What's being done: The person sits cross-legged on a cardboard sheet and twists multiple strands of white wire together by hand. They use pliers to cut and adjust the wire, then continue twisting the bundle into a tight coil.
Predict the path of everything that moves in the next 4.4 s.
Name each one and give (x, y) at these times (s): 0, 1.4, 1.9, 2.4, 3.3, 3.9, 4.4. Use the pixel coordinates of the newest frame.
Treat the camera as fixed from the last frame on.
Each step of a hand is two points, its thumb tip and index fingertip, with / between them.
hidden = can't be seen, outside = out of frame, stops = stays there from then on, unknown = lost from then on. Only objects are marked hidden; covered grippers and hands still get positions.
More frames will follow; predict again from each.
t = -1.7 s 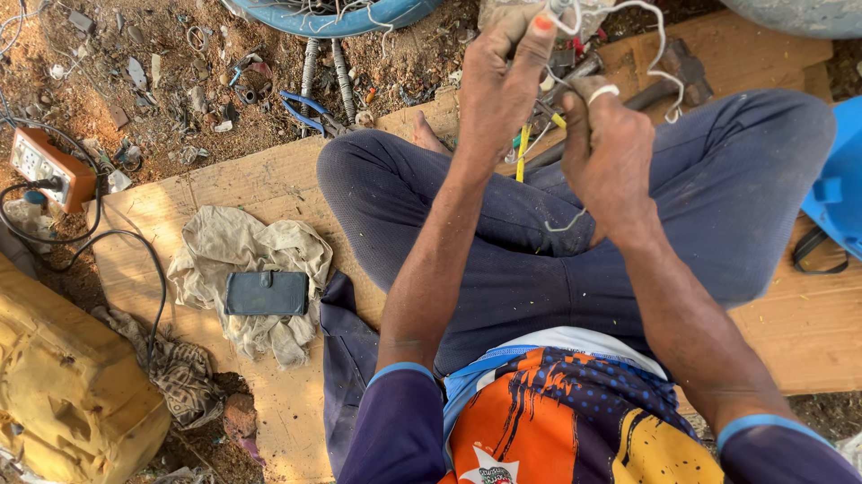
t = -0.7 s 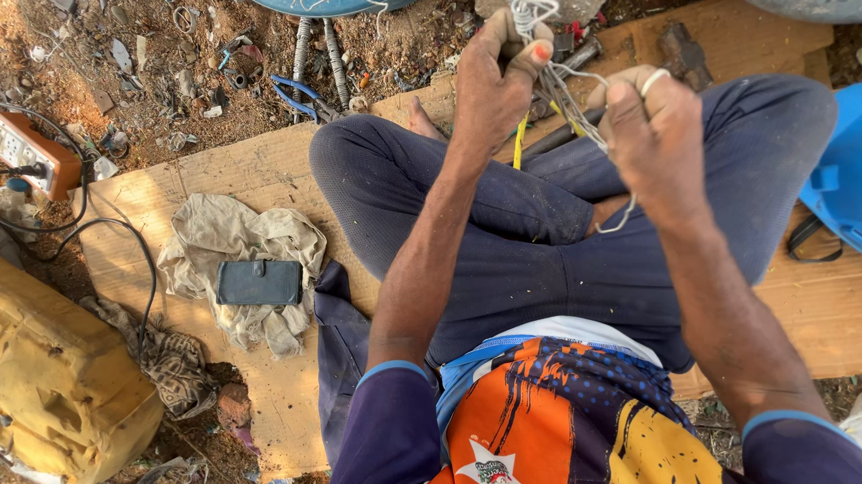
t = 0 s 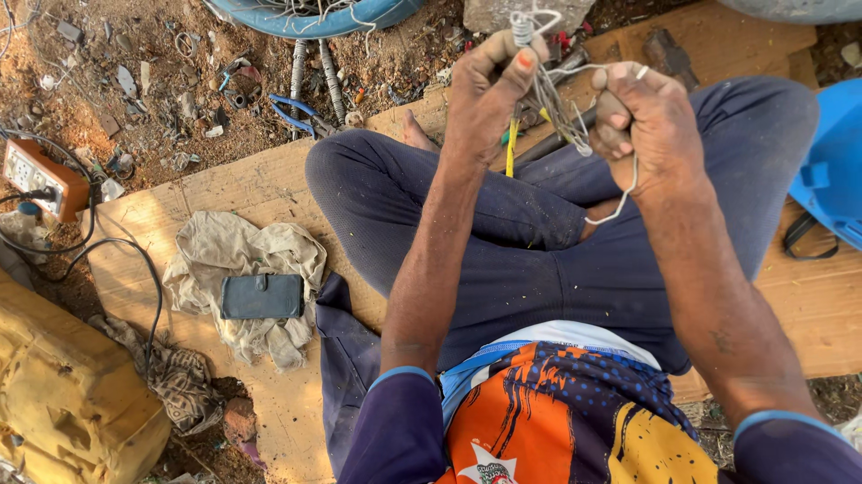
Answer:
white wire bundle: (545, 83) (496, 126) (505, 127) (510, 159) (524, 148) (539, 146) (538, 146)
left hand: (534, 61)/(544, 64) (471, 70)/(491, 72) (492, 34)/(526, 59) (465, 19)/(453, 61) (496, 28)/(475, 68) (506, 25)/(505, 59) (512, 13)/(522, 49)
right hand: (621, 67)/(603, 85) (635, 62)/(630, 91) (577, 92)/(578, 60) (603, 103)/(622, 134) (603, 69)/(613, 83) (617, 38)/(627, 57) (601, 63)/(617, 70)

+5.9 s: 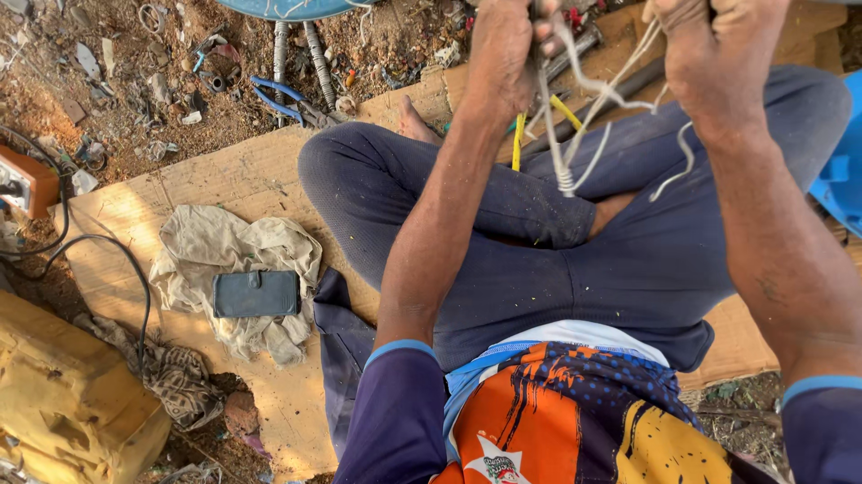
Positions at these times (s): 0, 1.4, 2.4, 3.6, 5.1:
white wire bundle: (555, 108) (522, 61) (487, 42) (500, 35) (522, 46)
flat steel block: hidden (528, 42) (528, 42) (542, 67) (576, 67)
left hand: outside (481, 22)/outside (459, 39)/(454, 8) (493, 47)/(480, 19) (528, 68)/(512, 41)
right hand: outside/(669, 22) (597, 76)/(597, 76) (567, 74)/(572, 39) (577, 116)/(601, 63) (573, 118)/(606, 46)

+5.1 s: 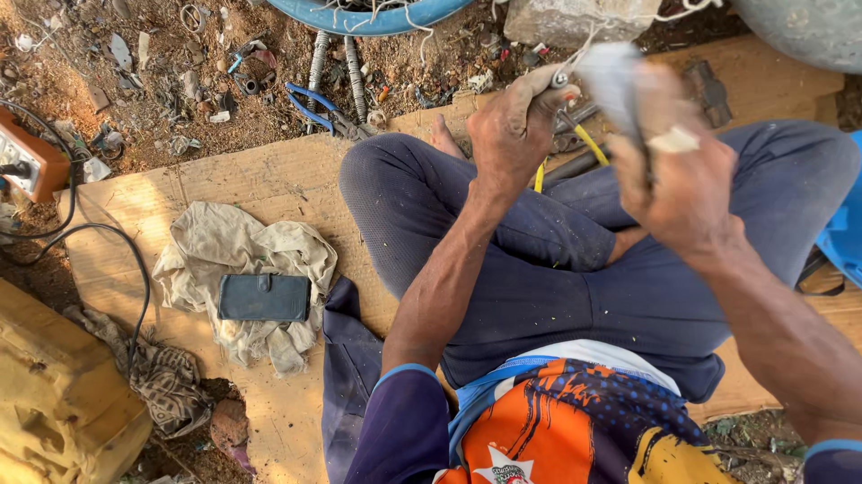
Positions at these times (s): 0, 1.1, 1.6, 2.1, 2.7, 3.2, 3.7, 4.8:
white wire bundle: (566, 74) (574, 76) (574, 76) (523, 78) (524, 87) (530, 112) (511, 100) (437, 83)
green-handled pliers: (526, 149) (526, 149) (526, 149) (526, 149) (526, 149) (526, 149) (526, 149) (487, 147)
flat steel block: (620, 94) (837, 77) (847, 145) (626, 148) (563, 110) (588, 107) stops
left hand: (569, 94)/(556, 68) (561, 99)/(553, 74) (567, 97)/(554, 72) (501, 65)/(494, 36) (503, 69)/(514, 54) (502, 58)/(505, 52) (488, 75)/(511, 66) (408, 64)/(421, 45)
right hand: (614, 139)/(648, 78) (731, 159)/(767, 101) (767, 159)/(751, 124) (628, 158)/(643, 132) (565, 130)/(567, 94) (704, 111)/(748, 72) (658, 91)/(641, 80) (508, 158)/(517, 148)

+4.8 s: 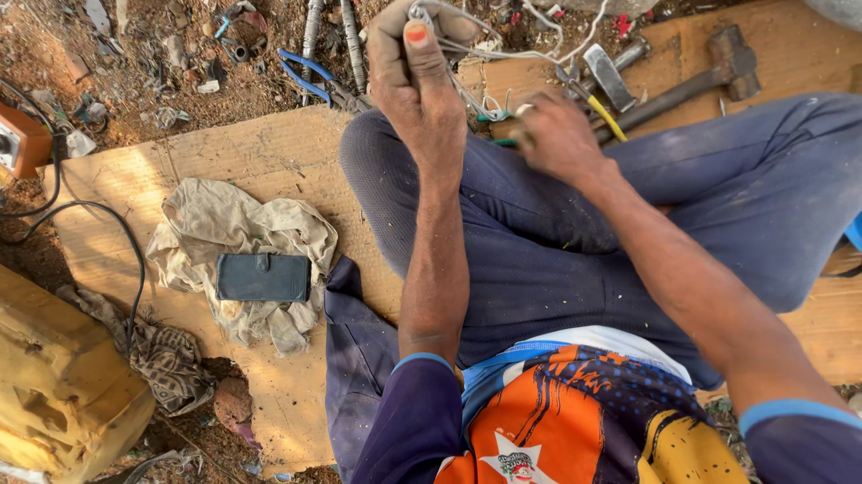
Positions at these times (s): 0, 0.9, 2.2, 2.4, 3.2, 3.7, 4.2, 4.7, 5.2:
white wire bundle: (455, 60) (464, 82) (497, 96) (491, 83) (513, 109) (543, 114) (550, 123) (555, 122) (548, 124)
green-handled pliers: (501, 128) outside (845, 213) (790, 202) (582, 198) (582, 186) (600, 191) (601, 188) (588, 193)
left hand: (423, 38)/(438, 15) (397, 40)/(417, 24) (456, 73)/(467, 56) (455, 65)/(466, 52) (490, 98)/(484, 91) (523, 114)/(516, 107) (539, 124)/(533, 112) (548, 126)/(540, 114) (538, 132)/(533, 117)
right hand: (522, 139)/(531, 127) outside (799, 226)/(699, 158) (743, 217)/(692, 173) (571, 243)/(551, 205) (567, 226)/(547, 199) (598, 218)/(564, 203) (597, 215)/(572, 207) (579, 222)/(555, 199)

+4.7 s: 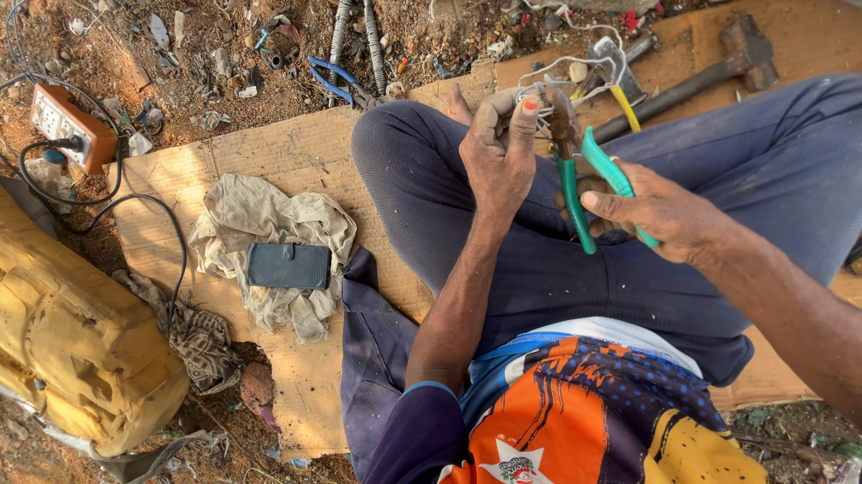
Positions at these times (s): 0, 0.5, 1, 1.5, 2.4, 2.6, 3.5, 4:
white wire bundle: (544, 102) (537, 104) (537, 98) (539, 63) (586, 62) (551, 61) (507, 49) (515, 79)
green-handled pliers: (579, 161) (568, 167) (562, 163) (551, 122) (550, 164) (564, 176) (609, 157) (609, 157)
short white wire strand: hidden hidden hidden hidden hidden hidden (613, 51) outside
left hand: (536, 105)/(531, 95) (525, 111)/(525, 98) (520, 164)/(486, 131) (600, 203)/(531, 152) (585, 62)/(580, 47) (542, 43)/(537, 25) (462, 23)/(464, 11) (413, 35)/(424, 18)
right hand: (586, 194)/(567, 191) (568, 202)/(550, 183) (551, 192)/(539, 204) (544, 147)/(529, 180) (539, 177)/(521, 179) (553, 197)/(545, 211) (621, 37)/(619, 39) outside

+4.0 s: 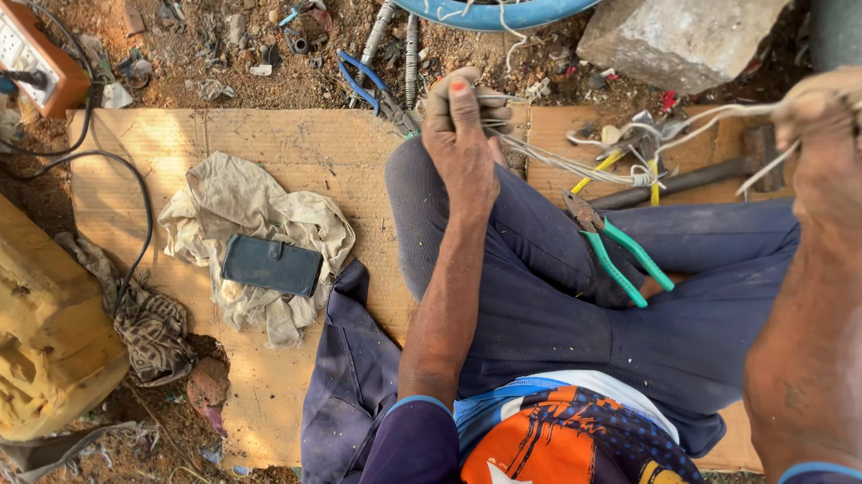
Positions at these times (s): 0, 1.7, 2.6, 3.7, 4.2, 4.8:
white wire bundle: (552, 155) (561, 155) (567, 151) (572, 161) (573, 158) (535, 126)
green-handled pliers: (609, 245) (609, 245) (609, 245) (609, 245) (609, 245) (612, 209)
left hand: (462, 91)/(476, 76) (502, 86)/(545, 77) (562, 117)/(572, 100) (576, 136)/(587, 126) (575, 132)/(588, 126) (504, 90)/(511, 70)
right hand: (791, 89)/(777, 118) (632, 42)/(613, 35) (589, 139)/(593, 134) (579, 141)/(583, 147) (593, 143)/(596, 146) (626, 237)/(625, 193)

